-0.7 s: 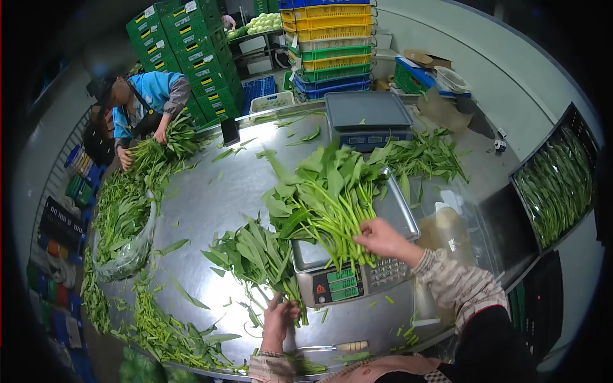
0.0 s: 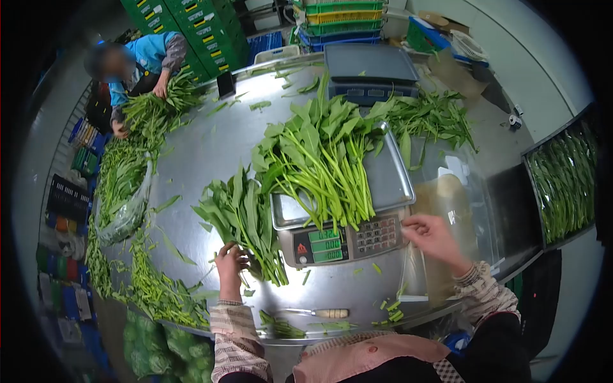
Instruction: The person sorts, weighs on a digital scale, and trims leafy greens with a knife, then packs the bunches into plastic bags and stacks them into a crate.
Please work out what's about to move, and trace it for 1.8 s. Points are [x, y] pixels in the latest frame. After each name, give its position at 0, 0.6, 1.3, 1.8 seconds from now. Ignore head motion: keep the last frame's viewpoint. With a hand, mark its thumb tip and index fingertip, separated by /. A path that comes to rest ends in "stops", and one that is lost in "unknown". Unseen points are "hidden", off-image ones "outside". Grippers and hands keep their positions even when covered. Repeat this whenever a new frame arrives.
bunch of leafy greens: [320, 158] [320, 158] [381, 193] [435, 249]
left hand: [235, 244]/[232, 241] [297, 181]/[297, 196] [412, 227]/[401, 217] [417, 224]/[425, 210]
right hand: [403, 231]/[403, 226] [383, 169]/[387, 184] [415, 240]/[409, 228] [459, 200]/[451, 194]

